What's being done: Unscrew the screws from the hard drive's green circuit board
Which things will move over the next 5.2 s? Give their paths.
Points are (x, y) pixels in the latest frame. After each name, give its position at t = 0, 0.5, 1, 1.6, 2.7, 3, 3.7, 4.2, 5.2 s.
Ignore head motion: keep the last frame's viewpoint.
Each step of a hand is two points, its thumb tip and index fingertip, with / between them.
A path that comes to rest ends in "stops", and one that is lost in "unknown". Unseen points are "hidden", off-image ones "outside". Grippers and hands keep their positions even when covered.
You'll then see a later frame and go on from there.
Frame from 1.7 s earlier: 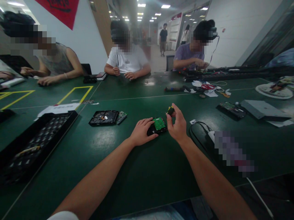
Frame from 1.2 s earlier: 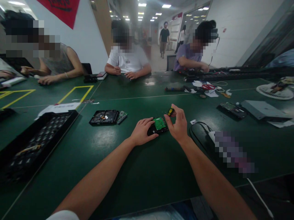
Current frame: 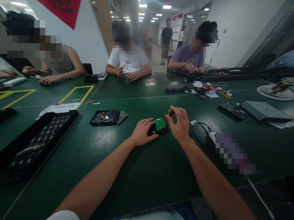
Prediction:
right hand: (169, 115)/(171, 106) (168, 116)/(171, 106) (169, 116)/(172, 104) (168, 116)/(172, 105) (170, 115)/(174, 104) (169, 115)/(171, 105) (169, 108)/(167, 107) (167, 105)/(166, 108) (172, 106)/(167, 107)

